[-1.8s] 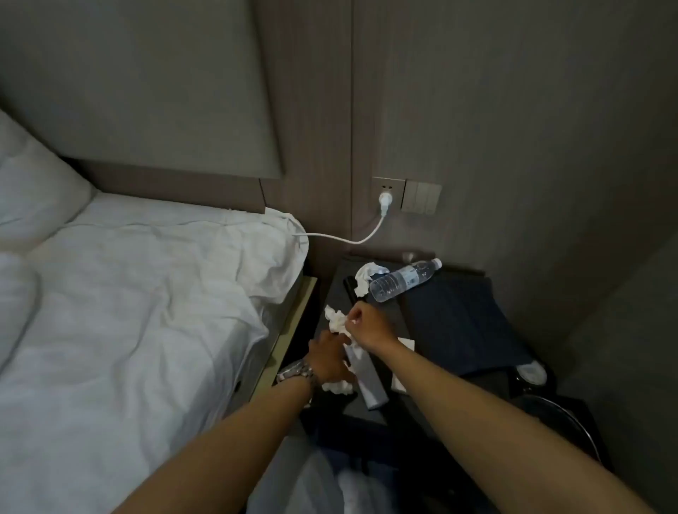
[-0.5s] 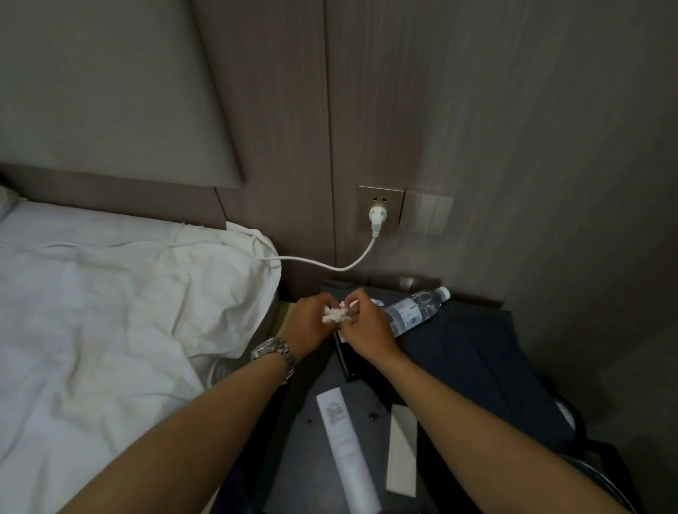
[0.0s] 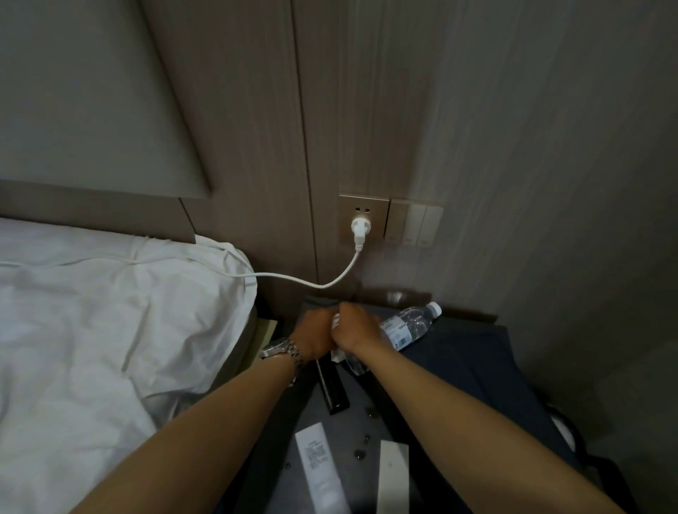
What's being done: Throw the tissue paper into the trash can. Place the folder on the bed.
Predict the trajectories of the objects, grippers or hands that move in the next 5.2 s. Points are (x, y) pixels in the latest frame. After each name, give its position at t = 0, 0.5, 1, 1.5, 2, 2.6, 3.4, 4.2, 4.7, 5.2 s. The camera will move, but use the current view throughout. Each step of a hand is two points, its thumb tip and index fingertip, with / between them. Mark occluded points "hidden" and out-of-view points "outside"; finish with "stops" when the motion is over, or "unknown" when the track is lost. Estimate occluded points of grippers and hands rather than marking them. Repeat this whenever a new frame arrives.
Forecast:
crumpled white tissues: (336, 326) (384, 325) outside outside outside outside hidden hidden hidden hidden
dark navy folder: (477, 376) (477, 376) (477, 376) (477, 376) (477, 376) (477, 376) (477, 376) (480, 411) (500, 395) (500, 440)
left hand: (342, 333)/(342, 319) (399, 348)/(380, 320) outside/(661, 504) outside outside outside (463, 442)/(441, 411) (472, 404)/(421, 383) (544, 419)/(496, 393) (515, 436)/(483, 414)
right hand: (336, 323)/(338, 315) (368, 327)/(383, 318) outside outside outside outside (518, 443)/(544, 416) (520, 422)/(543, 415) (529, 425)/(507, 404) (538, 448)/(528, 436)

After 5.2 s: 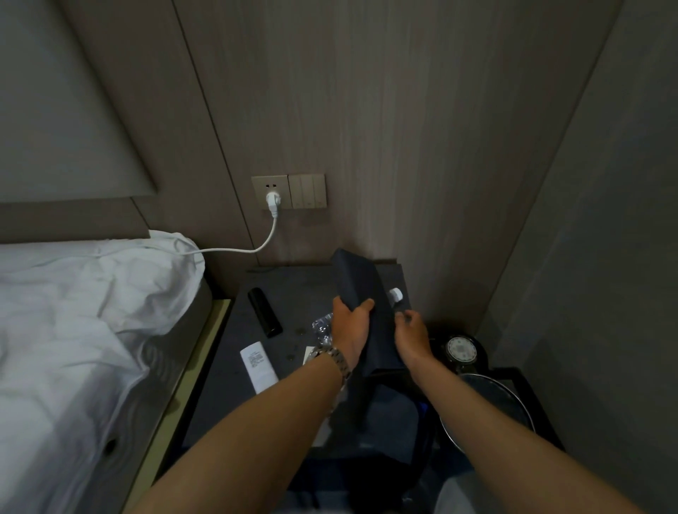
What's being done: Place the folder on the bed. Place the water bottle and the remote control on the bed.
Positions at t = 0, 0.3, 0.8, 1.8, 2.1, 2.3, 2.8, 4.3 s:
dark navy folder: (370, 309) (360, 313) (262, 303) (97, 274) (84, 276) stops
clear plastic water bottle: (326, 326) (326, 326) (326, 326) (326, 326) (326, 326) (326, 326) (326, 326) (350, 312)
black remote control: (265, 312) (265, 312) (265, 312) (265, 312) (265, 312) (265, 312) (265, 312) (258, 300)
left hand: (373, 300)/(358, 296) (362, 304)/(351, 302) (250, 290)/(248, 298) (97, 286)/(80, 274) (85, 290)/(66, 277) (85, 287)/(68, 276) (161, 258)/(161, 257) (279, 319)/(253, 298)
right hand: (397, 313)/(398, 314) (388, 321)/(374, 327) (281, 308)/(293, 304) (124, 275)/(134, 254) (111, 276)/(116, 262) (109, 275)/(118, 263) (150, 279)/(158, 271) (336, 303)/(381, 298)

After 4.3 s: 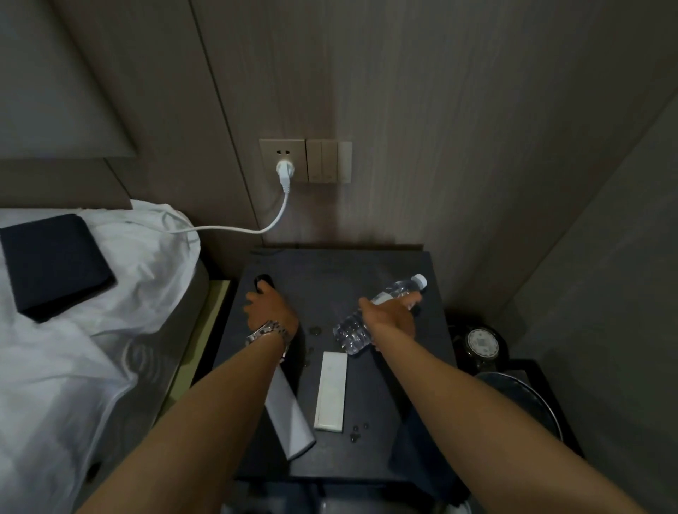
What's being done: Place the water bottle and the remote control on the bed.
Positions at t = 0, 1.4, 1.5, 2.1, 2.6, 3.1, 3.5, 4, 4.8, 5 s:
clear plastic water bottle: (378, 314) (114, 302) (88, 290) outside outside outside outside stops
black remote control: (265, 288) (87, 293) (60, 288) outside outside (1, 284) stops
long white remote control: (288, 413) (288, 413) (288, 413) (288, 413) (288, 413) (288, 413) (288, 413) (288, 413) (266, 363) (257, 346)
short cream remote control: (332, 391) (332, 391) (332, 391) (332, 391) (332, 391) (332, 391) (332, 391) (332, 391) (321, 372) (293, 338)
left hand: (290, 313)/(260, 288) (58, 270)/(72, 281) (23, 266)/(45, 271) outside outside outside (150, 320)/(151, 327) (297, 383)/(243, 365) (286, 369)/(264, 367) (262, 340)/(256, 343)
right hand: (359, 300)/(412, 295) (86, 306)/(140, 274) (61, 294)/(114, 264) outside/(12, 242) outside (70, 279)/(60, 283) (206, 308)/(199, 320) (310, 386)/(332, 352) (298, 388)/(336, 356) (278, 346)/(306, 329)

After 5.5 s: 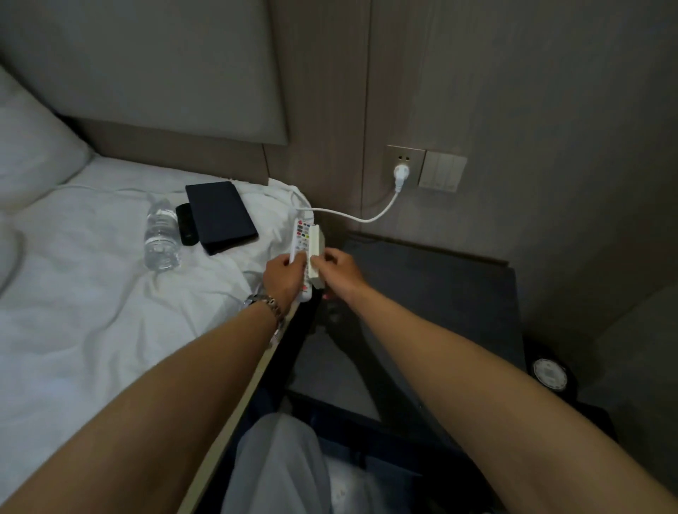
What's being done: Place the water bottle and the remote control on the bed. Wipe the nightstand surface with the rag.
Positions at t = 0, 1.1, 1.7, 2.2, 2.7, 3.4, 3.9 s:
long white remote control: (301, 254) (155, 212) (168, 217) (164, 203) (177, 232) hidden hidden
short cream remote control: (317, 254) (174, 213) (180, 214) (188, 223) (196, 233) hidden hidden
left hand: (301, 251)/(303, 260) (155, 210)/(140, 214) (173, 210)/(154, 213) (179, 205)/(169, 204) (333, 254)/(331, 268) (512, 433)/(515, 418) (497, 414)/(496, 405)
right hand: (312, 259)/(314, 255) (181, 223)/(183, 224) (196, 223)/(198, 219) (253, 232)/(254, 237) (373, 296)/(372, 303) (522, 429)/(523, 410) (507, 439)/(523, 426)

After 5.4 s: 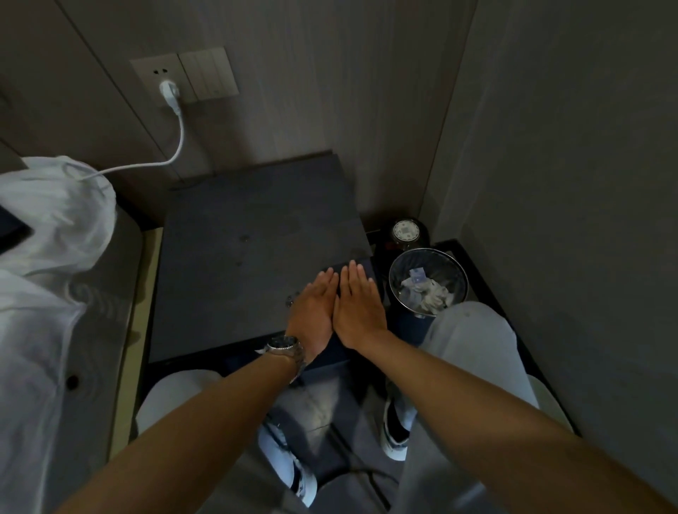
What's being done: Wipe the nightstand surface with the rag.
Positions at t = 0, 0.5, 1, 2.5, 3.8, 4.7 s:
dark gray rag: (347, 291) (345, 256) (337, 209) (271, 174) (188, 194) (189, 228)
left hand: (334, 297)/(334, 271) (336, 261)/(338, 238) (295, 199)/(282, 185) (226, 203)/(219, 194) (161, 215)/(161, 207) (162, 252)/(168, 260)
right hand: (338, 293)/(350, 265) (333, 257)/(346, 230) (319, 213)/(333, 190) (251, 181)/(264, 162) (169, 207)/(174, 185) (175, 242)/(174, 219)

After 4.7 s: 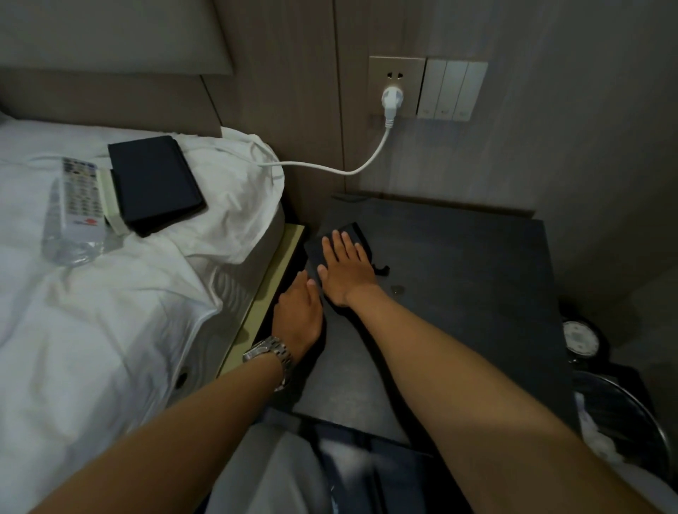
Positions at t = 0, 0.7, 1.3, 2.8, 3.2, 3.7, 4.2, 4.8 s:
dark gray rag: (340, 252) (378, 250) (455, 264) (466, 326) (412, 306) (356, 293) (320, 293) (336, 317)
left hand: (312, 277)/(308, 281) (338, 286)/(322, 265) (388, 274)/(372, 259) (338, 312)/(324, 290) (326, 305)/(312, 285) (299, 298)/(298, 297) (276, 302)/(291, 318) (303, 318)/(293, 309)
right hand: (322, 263)/(329, 236) (359, 258)/(371, 232) (435, 267)/(450, 241) (435, 319)/(467, 295) (384, 303)/(413, 278) (328, 294)/(354, 268) (296, 299)/(317, 270) (311, 349)/(333, 295)

